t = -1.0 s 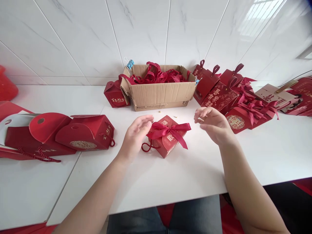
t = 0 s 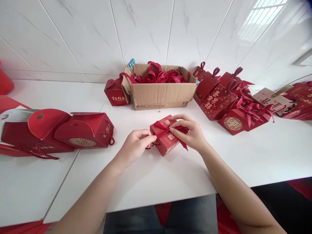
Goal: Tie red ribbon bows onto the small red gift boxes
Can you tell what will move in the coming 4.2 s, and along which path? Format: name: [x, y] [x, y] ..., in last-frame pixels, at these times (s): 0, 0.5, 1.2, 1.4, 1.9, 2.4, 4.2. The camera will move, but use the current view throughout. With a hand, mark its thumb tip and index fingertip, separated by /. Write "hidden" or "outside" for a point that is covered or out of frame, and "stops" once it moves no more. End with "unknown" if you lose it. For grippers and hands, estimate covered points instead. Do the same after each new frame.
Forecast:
small red gift box with tied bow: [165, 135] [167, 135] [167, 135] [167, 135] [191, 138] [197, 139] [305, 114]
left hand: [158, 136]/[151, 147] [149, 122]/[148, 135] [153, 134]/[148, 131] [151, 137]/[148, 123] [171, 159]/[172, 147] [171, 164]/[176, 151] [171, 159]/[175, 146]
right hand: [172, 129]/[170, 130] [195, 112]/[188, 124] [194, 114]/[195, 118] [208, 114]/[209, 123] [195, 161]/[195, 163] [200, 155]/[225, 127] [84, 147]/[90, 101]

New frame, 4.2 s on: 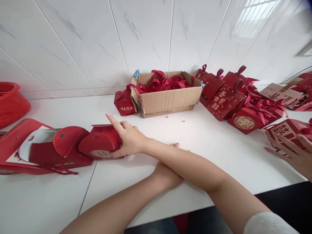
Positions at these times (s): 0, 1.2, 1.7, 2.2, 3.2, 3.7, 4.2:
small red gift box with rounded flaps: [103, 142] [183, 119] [183, 119] [183, 119] [186, 126] stops
red satin ribbon: hidden hidden hidden [222, 89] [233, 117] [232, 116] [229, 118]
left hand: [188, 164]/[189, 151] [190, 167]/[189, 153] [189, 166]/[189, 152] [183, 98]/[184, 96] [190, 128]/[188, 113] [191, 123]/[190, 117] [191, 122]/[188, 117]
right hand: [104, 160]/[106, 115] [181, 84]/[182, 84] unknown

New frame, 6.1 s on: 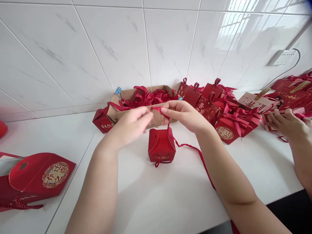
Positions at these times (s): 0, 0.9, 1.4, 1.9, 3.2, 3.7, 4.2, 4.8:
small red gift box with rounded flaps: [162, 146] [160, 149] [160, 149] [160, 149] [160, 149] [160, 149] [157, 157] [162, 158]
red satin ribbon: [175, 139] [175, 144] [175, 143] [174, 143] [129, 107] [129, 106] [133, 115] [137, 115]
left hand: [156, 118]/[150, 127] [149, 143]/[140, 148] [150, 145]/[141, 150] [150, 136]/[144, 143] [55, 79]/[62, 87] [39, 75]/[51, 88] [47, 76]/[67, 89] [75, 83]/[85, 97]
right hand: [161, 110]/[163, 117] [159, 135]/[168, 137] [155, 134]/[165, 137] [155, 133]/[163, 137] [163, 132]/[172, 132] [175, 136]/[180, 138] [166, 132]/[169, 127] [165, 157]/[172, 151]

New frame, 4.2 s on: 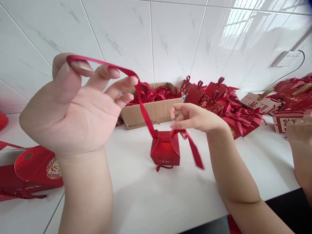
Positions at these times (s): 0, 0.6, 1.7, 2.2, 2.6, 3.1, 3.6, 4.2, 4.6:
red satin ribbon: [142, 107] [146, 108] [163, 111] [163, 118] [163, 112] [163, 106] [169, 105] [173, 108] [171, 122]
left hand: [68, 60]/[86, 75] [93, 69]/[103, 84] [126, 89]/[130, 95] [165, 96]/[169, 93] [169, 98]/[168, 101] [164, 90]/[160, 97] [181, 143]/[174, 137] [175, 146]/[167, 142] [174, 148]/[168, 145]
right hand: [172, 127]/[175, 123] [169, 152]/[176, 147] [169, 108]/[168, 115] [167, 104]/[169, 117] [168, 104]/[170, 111] [166, 104]/[168, 120] [172, 99]/[167, 111] [173, 99]/[171, 111] [175, 108]/[175, 117]

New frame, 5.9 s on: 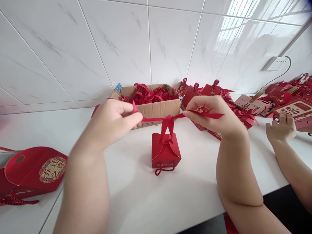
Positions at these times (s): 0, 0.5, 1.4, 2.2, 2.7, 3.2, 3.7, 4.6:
small red gift box with rounded flaps: [166, 151] [166, 151] [171, 152] [169, 154] [168, 153] [169, 156] [169, 158] [171, 160]
red satin ribbon: [167, 121] [163, 137] [169, 139] [169, 145] [168, 144] [170, 149] [175, 152] [178, 147]
right hand: [185, 115]/[192, 120] [198, 130]/[202, 133] [181, 138]/[177, 130] [180, 141]/[183, 145] [183, 143]/[187, 146] [183, 149]/[187, 154] [185, 154]/[187, 164] [182, 142]/[176, 142]

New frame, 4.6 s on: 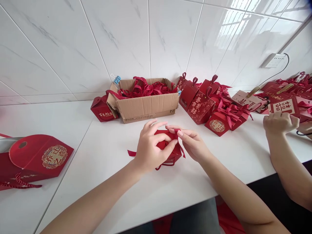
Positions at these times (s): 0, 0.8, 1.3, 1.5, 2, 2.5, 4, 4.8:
red satin ribbon: [174, 136] [174, 140] [169, 143] [169, 142] [169, 141] [168, 141] [170, 144] [171, 142]
left hand: [174, 140]/[172, 145] [170, 150]/[160, 161] [170, 140]/[164, 138] [172, 133]/[173, 131] [170, 128]/[171, 129] [169, 128]/[170, 129] [162, 139]/[158, 143] [166, 140]/[171, 134]
right hand: [178, 132]/[172, 132] [177, 133]/[172, 132] [173, 136]/[169, 132] [172, 138]/[166, 136] [169, 139]/[171, 133] [169, 139]/[168, 137] [172, 136]/[181, 140] [172, 142]/[166, 146]

